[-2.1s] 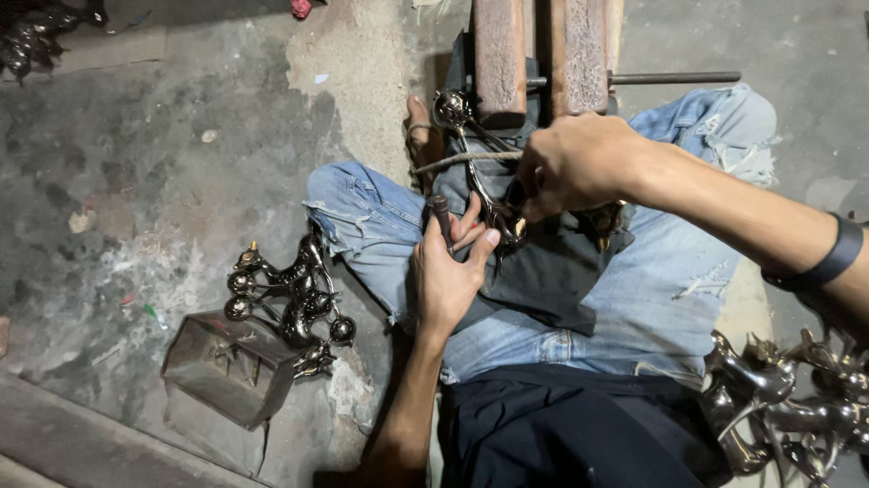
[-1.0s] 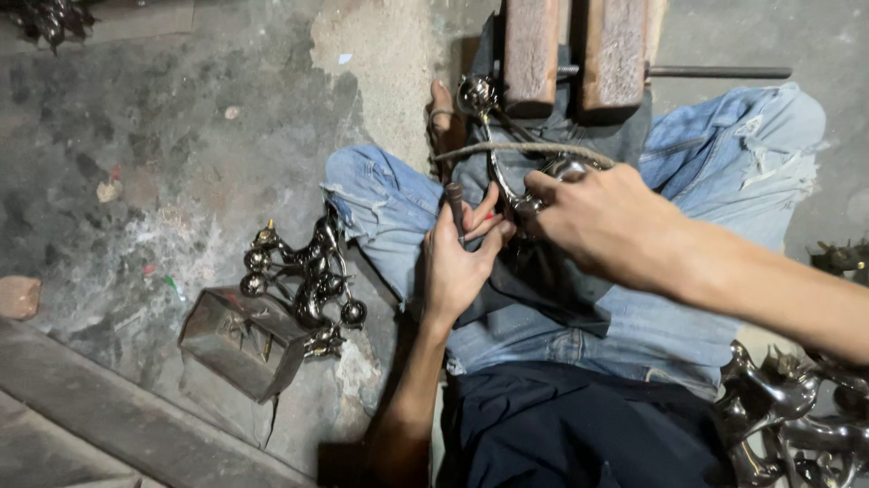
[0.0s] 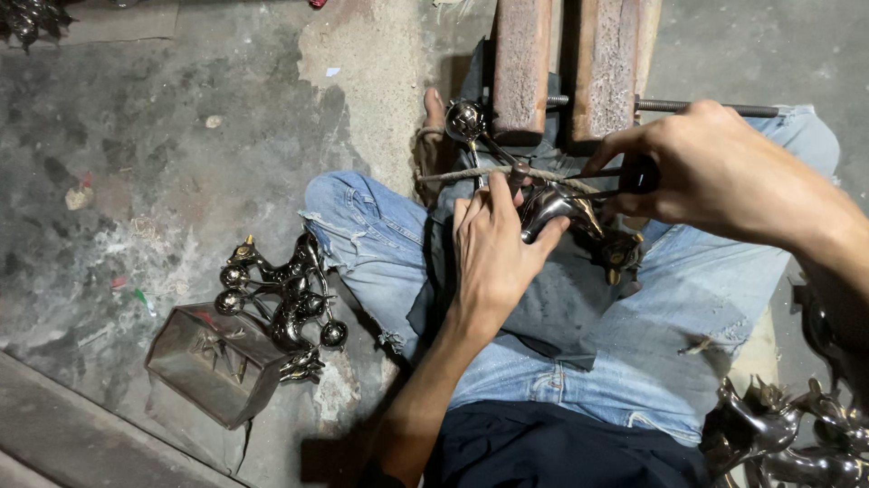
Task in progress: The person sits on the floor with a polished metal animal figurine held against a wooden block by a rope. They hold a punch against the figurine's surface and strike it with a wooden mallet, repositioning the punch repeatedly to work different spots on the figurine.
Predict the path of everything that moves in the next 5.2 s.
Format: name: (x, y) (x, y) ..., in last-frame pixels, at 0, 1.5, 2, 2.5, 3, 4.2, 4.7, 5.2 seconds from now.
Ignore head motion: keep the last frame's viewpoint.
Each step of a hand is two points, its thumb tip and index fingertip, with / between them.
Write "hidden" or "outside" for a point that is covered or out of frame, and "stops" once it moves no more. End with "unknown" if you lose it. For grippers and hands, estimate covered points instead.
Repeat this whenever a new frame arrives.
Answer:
dark metal punch: (516, 182) (507, 175) (512, 168) (489, 172) (449, 171) (499, 157) stops
metal divider compass: (614, 180) (553, 182) (558, 181) (557, 157) hidden hidden (608, 179) (549, 192)
left hand: (562, 224)/(512, 186) (580, 198)/(494, 163) (584, 199)/(499, 165) (543, 198)/(507, 175) (490, 171)/(482, 169) (527, 175)/(517, 153) (526, 176)/(513, 161) (515, 176)/(515, 158)
right hand: (620, 202)/(591, 153) (577, 196)/(550, 174) (569, 183)/(535, 171) (588, 192)/(561, 177) (550, 155)/(561, 160) (580, 214)/(608, 221) (608, 208)/(573, 175) (562, 193)/(573, 186)

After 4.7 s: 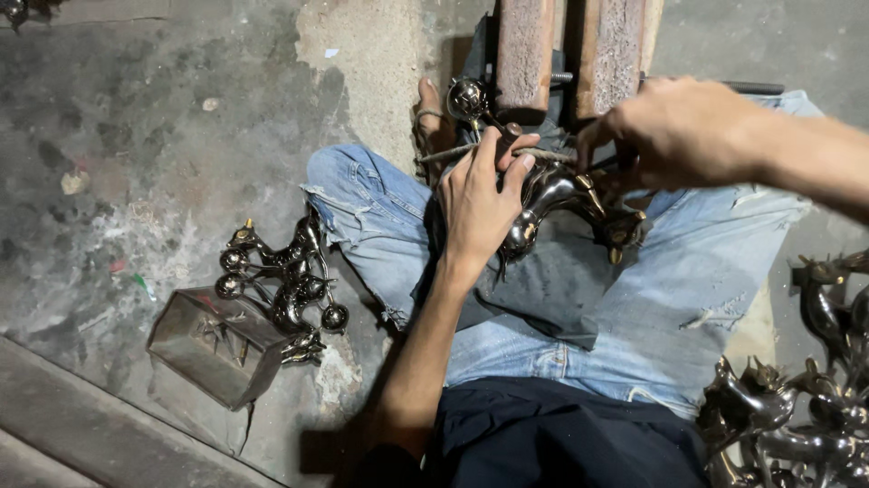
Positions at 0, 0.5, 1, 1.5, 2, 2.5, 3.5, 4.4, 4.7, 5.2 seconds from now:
dark metal punch: (505, 145) (504, 143) (496, 132) (499, 148) (534, 199) (542, 204) (516, 160) (509, 134) (499, 136) (457, 203)
metal divider compass: (611, 160) (551, 174) (551, 170) (601, 169) (621, 214) (622, 218) (593, 173) (591, 174) (601, 177) hidden
left hand: (528, 157)/(515, 142) (517, 157)/(517, 138) (525, 146)/(510, 129) (537, 151)/(501, 152) (578, 221)/(521, 154) (584, 206)/(520, 150) (534, 156)/(515, 152) (532, 141)/(508, 136) (528, 148)/(509, 139) (451, 180)/(487, 193)
right hand: (610, 189)/(575, 156) (564, 174)/(575, 168) (574, 150)/(583, 147) (609, 170)/(583, 146) (633, 237)/(620, 188) (624, 243)/(614, 193) (610, 181)/(621, 162) (600, 184)/(629, 173) (608, 170)/(623, 167) (774, 278)/(778, 247)

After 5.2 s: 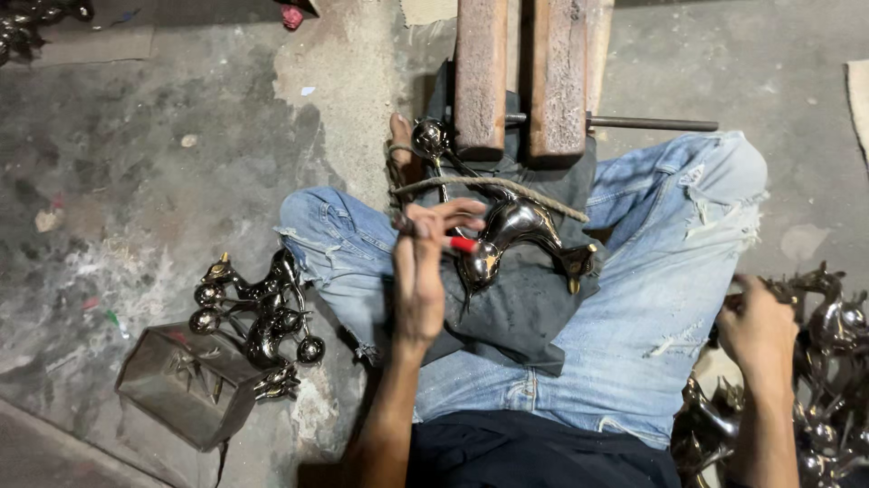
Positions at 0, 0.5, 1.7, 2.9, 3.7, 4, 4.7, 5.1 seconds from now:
polished metal animal figurine: (519, 224) (519, 224) (482, 248) (497, 240) (501, 232) stops
dark metal punch: (424, 236) (489, 227) (577, 176) (538, 222) (547, 243) (543, 248) (538, 249) (534, 254)
left hand: (416, 214)/(453, 225) (520, 249)/(522, 164) (439, 214)/(431, 184) (429, 216)/(408, 180) (486, 302)/(435, 239) (485, 303)/(443, 244) (483, 302)/(438, 245) (478, 305)/(436, 247)
right hand: (740, 297)/(742, 267) (532, 268)/(522, 222) (551, 204)/(558, 185) (525, 240)/(563, 228) (497, 245)/(504, 235) (498, 252)/(495, 243) (495, 256)/(492, 247) (492, 275)/(491, 265)

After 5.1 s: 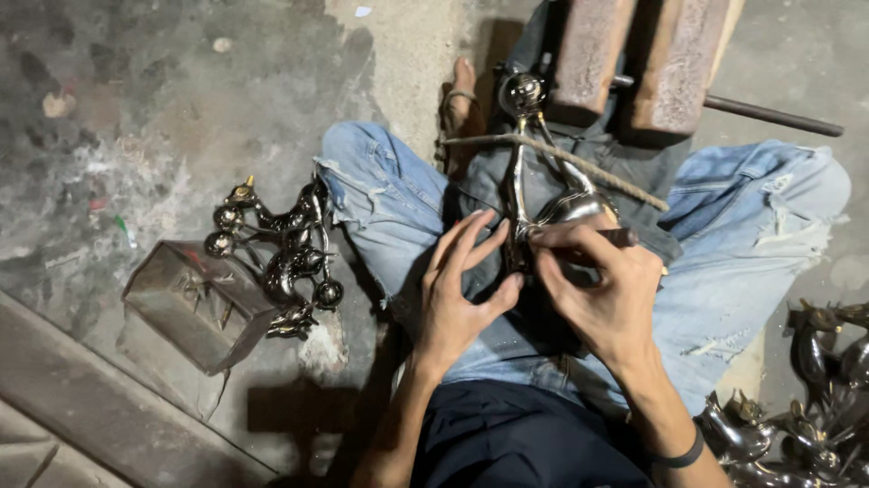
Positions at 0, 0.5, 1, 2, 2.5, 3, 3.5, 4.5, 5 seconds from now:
polished metal animal figurine: (568, 210) (591, 218) (591, 219) (605, 212) stops
dark metal punch: (597, 237) (673, 224) (663, 222) (652, 230) (661, 231) (669, 229) (667, 227) (615, 141) (637, 170)
left hand: (518, 280)/(487, 211) (607, 243)/(621, 174) (544, 213)/(542, 176) (537, 183)/(546, 166) (539, 181)/(550, 165) (539, 183)/(548, 166) (537, 181)/(547, 167) (612, 187)/(626, 143) (613, 208)/(635, 177)
right hand: (545, 251)/(548, 241) (648, 240)/(666, 197) (639, 218)/(660, 195) (616, 227)/(629, 212) (617, 238)/(624, 232) (617, 243)/(621, 238) (622, 251)/(621, 241) (825, 209)/(818, 215) (605, 249)/(601, 223)

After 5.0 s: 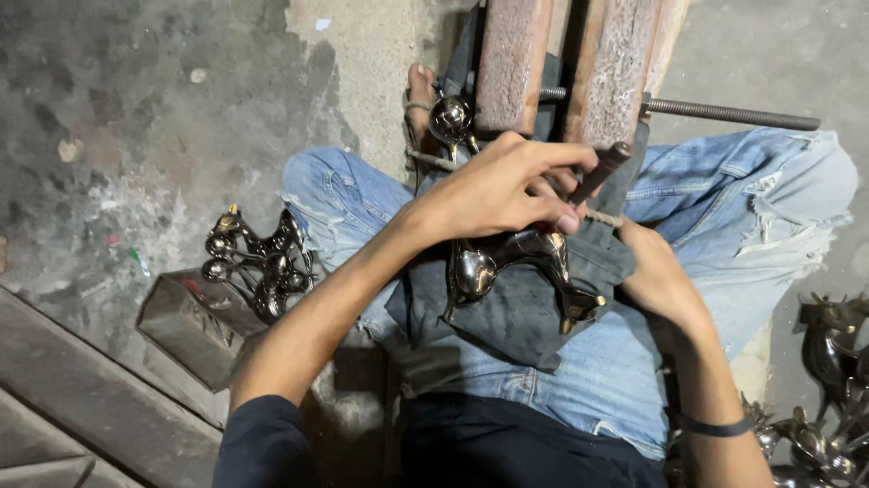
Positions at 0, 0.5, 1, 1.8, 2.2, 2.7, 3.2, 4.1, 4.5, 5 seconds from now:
dark metal punch: (597, 176) (623, 198) (626, 195) (528, 196) (510, 195) (525, 190) (563, 175) (615, 137) (630, 227) (635, 252)
wooden mallet: hidden (788, 245) (785, 197) (597, 124) outside (621, 117) (674, 139) (801, 276) (778, 290) (789, 318)
left hand: (574, 219)/(597, 182) (583, 216)/(629, 183) (591, 220)/(628, 180) (551, 209)/(527, 202) (549, 210)/(522, 212) (551, 210)/(525, 204) (561, 208)/(558, 172) (601, 199)/(627, 153) (582, 240)/(628, 225) (598, 259)/(653, 260)
right hand: (592, 247)/(590, 217) (744, 277)/(799, 248) (746, 233)/(781, 165) (697, 96)/(597, 49) (725, 93)/(671, 53) (687, 62)/(637, 59) (746, 157)/(708, 101) (711, 282)/(795, 243) (703, 291)/(725, 286) (730, 306)/(763, 303)

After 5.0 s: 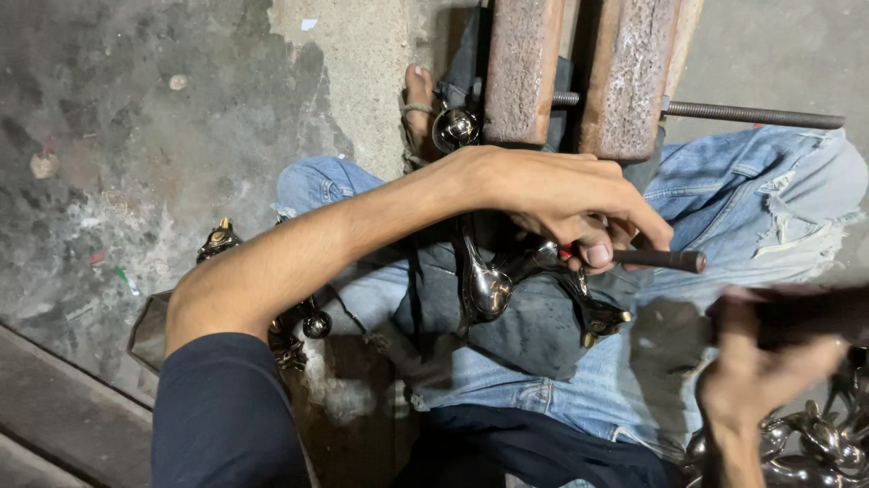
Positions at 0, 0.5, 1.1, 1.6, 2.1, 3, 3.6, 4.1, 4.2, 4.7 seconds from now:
dark metal punch: (649, 258) (641, 261) (631, 243) (623, 208) (566, 172) (515, 200) (589, 181) (606, 186) (614, 196) (626, 209)
wooden mallet: (801, 314) (790, 318) (776, 296) (826, 226) (762, 54) (725, 20) (834, 176) (800, 166) (805, 177) (805, 251)
left hand: (610, 265)/(667, 265) (600, 259)/(662, 265) (590, 240)/(648, 234) (587, 229)/(624, 204) (547, 198)/(565, 171) (535, 221)/(524, 212) (564, 210)/(583, 178) (570, 212)/(598, 192) (580, 211)/(612, 182) (594, 236)/(631, 200)
right hand: (740, 304)/(773, 300) (716, 311)/(761, 307) (746, 288)/(797, 268) (774, 214)/(822, 189) (709, 133)/(746, 46) (753, 53)/(683, 53) (761, 196)/(806, 141) (736, 199)/(754, 168) (744, 195)/(758, 172) (761, 224)/(767, 205)

